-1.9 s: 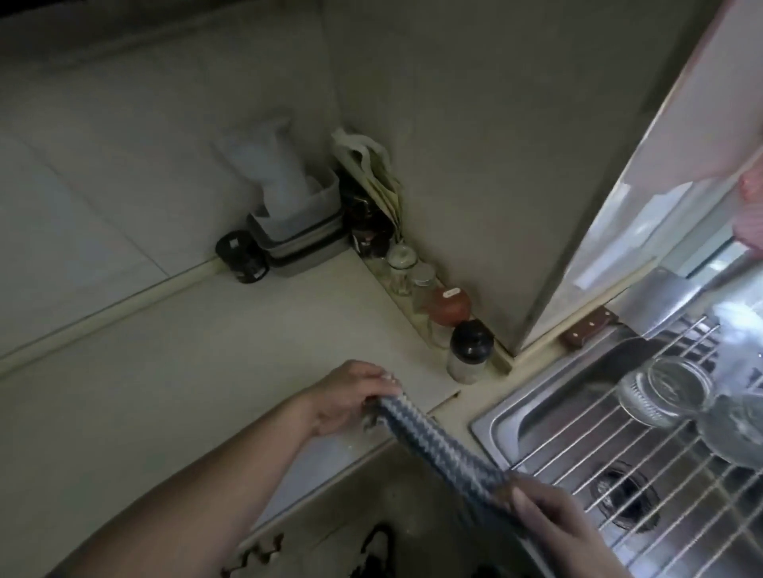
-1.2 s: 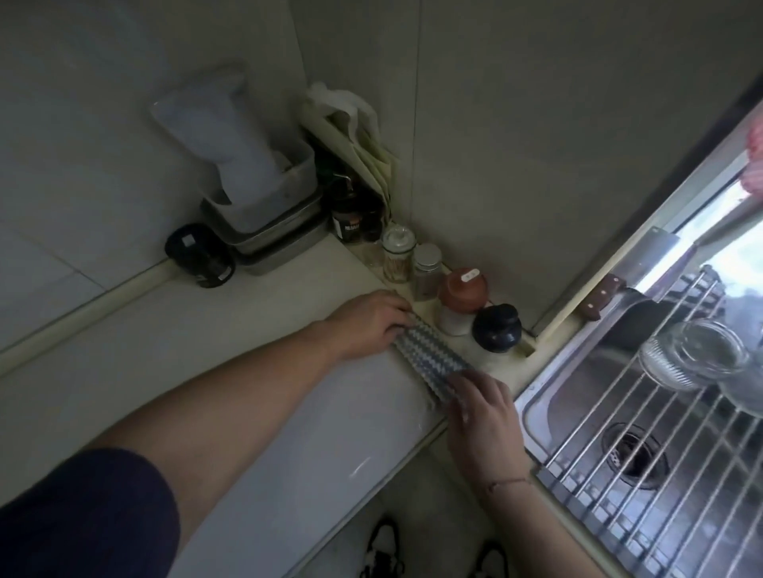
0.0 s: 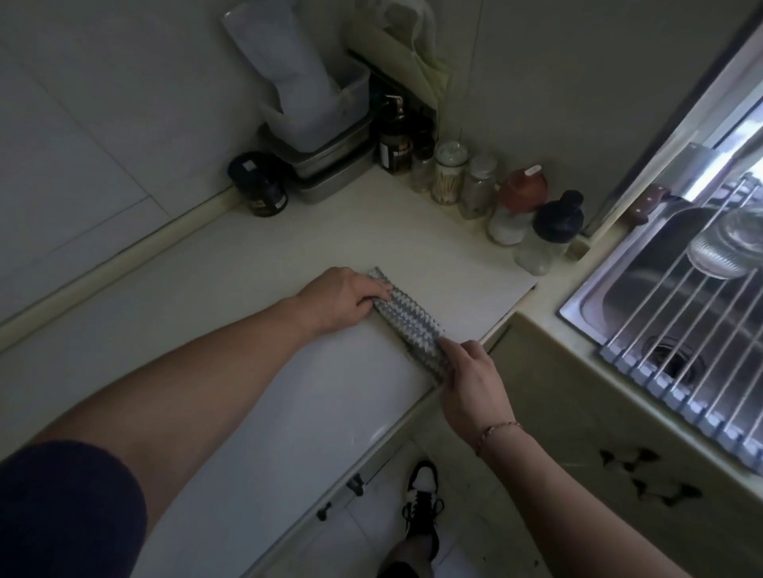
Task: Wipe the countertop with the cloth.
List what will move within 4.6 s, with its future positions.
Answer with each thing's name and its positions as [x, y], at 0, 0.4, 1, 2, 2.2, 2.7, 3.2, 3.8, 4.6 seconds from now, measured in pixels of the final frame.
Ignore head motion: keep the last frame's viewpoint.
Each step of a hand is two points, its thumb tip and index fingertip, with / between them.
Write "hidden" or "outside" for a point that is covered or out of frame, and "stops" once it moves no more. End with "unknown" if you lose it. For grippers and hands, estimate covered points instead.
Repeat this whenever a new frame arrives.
grey and white striped cloth: [411, 324] [369, 371] [324, 403] [211, 504] [189, 520] [133, 568] [138, 577] outside [169, 482]
left hand: [366, 304]/[385, 301] [318, 347]/[337, 343] [280, 366]/[305, 359] [170, 453]/[201, 445] [143, 471]/[177, 455] [62, 529]/[110, 514] [130, 506]/[150, 489] outside [229, 495]/[214, 492]
right hand: [449, 368]/[438, 335] [409, 413]/[398, 380] [361, 457]/[353, 421] [237, 569]/[240, 525] outside/[211, 549] outside outside outside [169, 472]/[113, 478]

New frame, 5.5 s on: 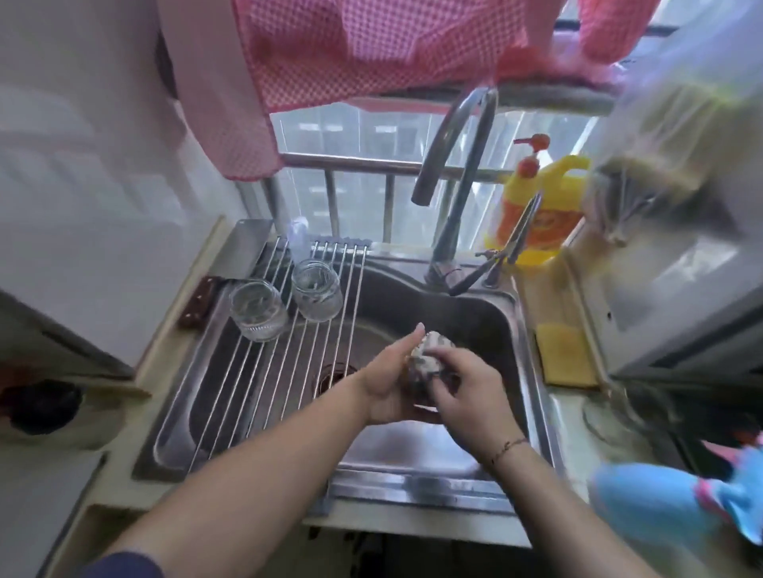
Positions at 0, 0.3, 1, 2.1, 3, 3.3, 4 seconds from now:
grey and white striped cloth: [429, 360] [423, 365] hidden hidden [422, 383] [283, 494] outside
left hand: [432, 335]/[460, 371] [426, 385]/[428, 376] [424, 361]/[425, 346] [416, 327]/[414, 366] [409, 410]/[401, 383] [265, 441]/[295, 447] outside
right hand: [429, 379]/[418, 362] [455, 415]/[449, 349] [416, 392]/[425, 384] [431, 329]/[421, 367] [413, 399]/[412, 388] [258, 513]/[282, 509] [33, 508]/[36, 495]

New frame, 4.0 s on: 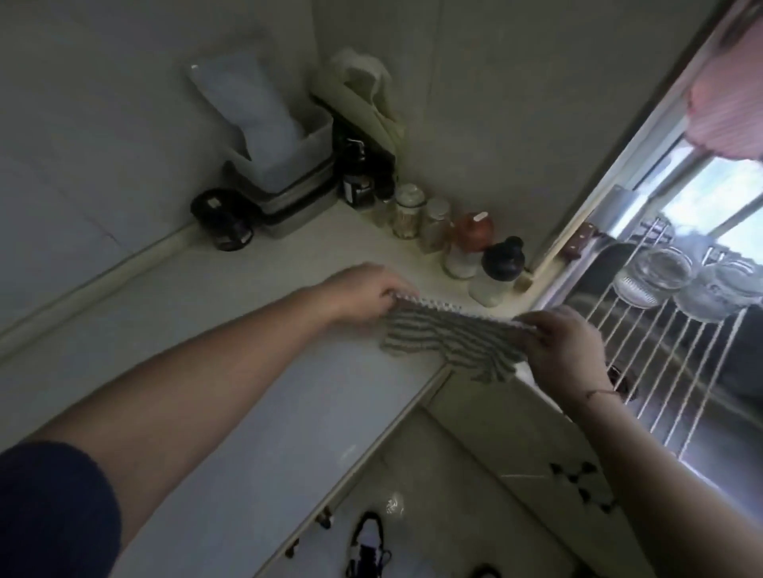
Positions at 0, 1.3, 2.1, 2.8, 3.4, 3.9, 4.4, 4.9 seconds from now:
grey and white striped cloth: [455, 336] [296, 435] outside outside outside outside outside outside
left hand: [393, 294]/[416, 291] [231, 427]/[252, 408] [23, 560]/[66, 539] outside outside outside outside outside
right hand: [517, 330]/[515, 322] [322, 506]/[321, 482] outside outside outside outside outside outside

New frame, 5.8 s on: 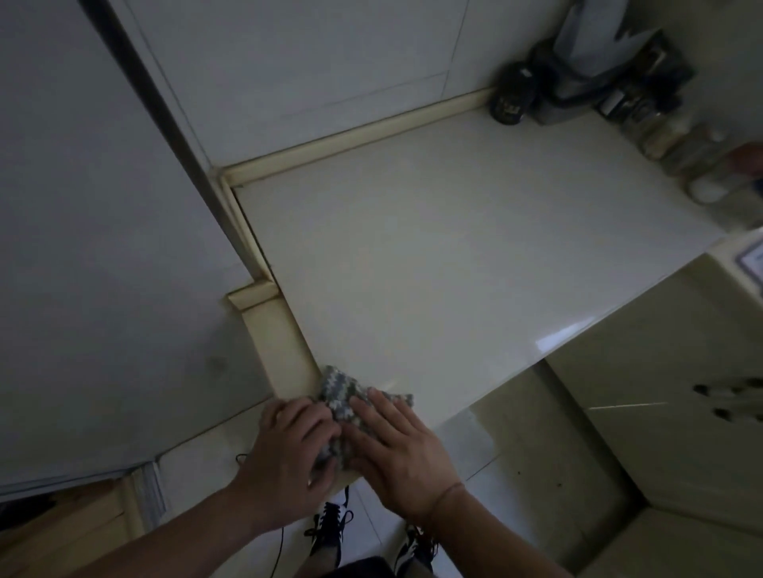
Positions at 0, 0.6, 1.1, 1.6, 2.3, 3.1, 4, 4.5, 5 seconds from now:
grey and white striped cloth: [346, 411] [584, 270] [698, 217] outside outside hidden outside outside outside
left hand: [336, 459]/[333, 440] [596, 317]/[581, 280] [710, 253]/[698, 222] outside outside outside outside outside outside
right hand: [354, 454]/[342, 422] [596, 295]/[581, 276] [698, 240]/[694, 222] outside outside outside outside outside outside

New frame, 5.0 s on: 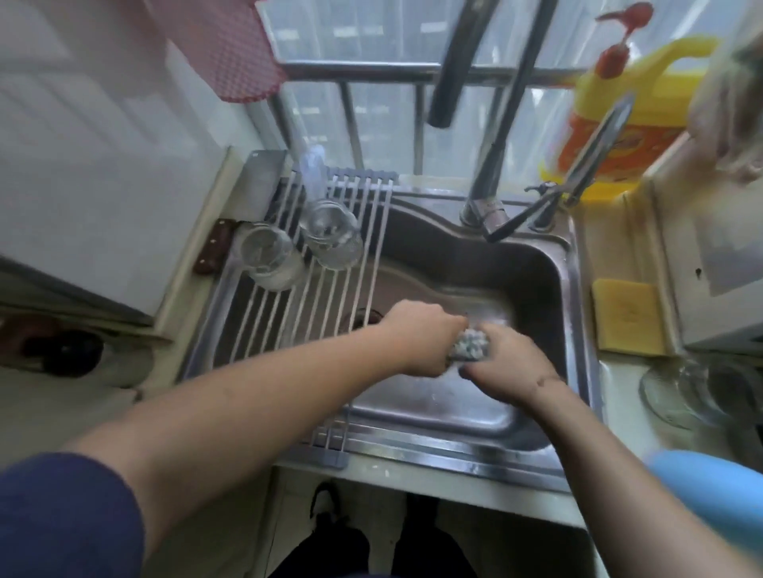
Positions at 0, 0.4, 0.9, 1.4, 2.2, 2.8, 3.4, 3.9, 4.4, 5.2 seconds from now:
grey and white striped cloth: [470, 344] [325, 380] outside outside outside outside outside outside outside outside
left hand: [455, 353]/[460, 334] [317, 361]/[330, 376] outside outside unknown
right hand: [462, 362]/[465, 353] [338, 353]/[323, 347] outside outside outside outside outside outside outside outside

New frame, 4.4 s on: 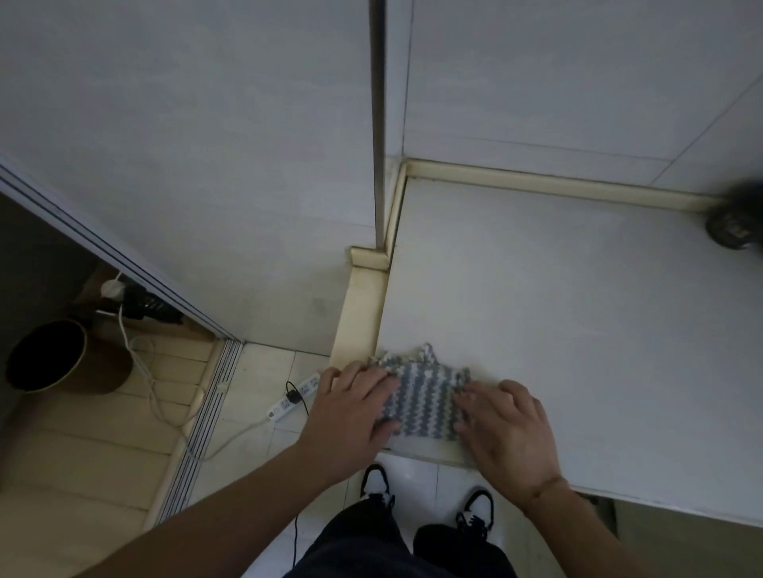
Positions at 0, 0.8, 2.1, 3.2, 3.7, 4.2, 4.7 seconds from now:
grey and white striped cloth: [421, 399] [427, 422] [452, 288] [432, 373] [502, 438] [538, 212] [551, 246]
left hand: [398, 423]/[394, 387] [406, 414]/[393, 395] [422, 309]/[407, 304] [393, 381]/[405, 344] [478, 440]/[458, 447] [520, 211]/[510, 196] [524, 243]/[511, 237]
right hand: [463, 413]/[461, 400] [471, 415]/[473, 406] [477, 301]/[473, 288] [476, 400]/[460, 374] [563, 450]/[532, 440] [571, 213]/[560, 202] [589, 240]/[576, 236]

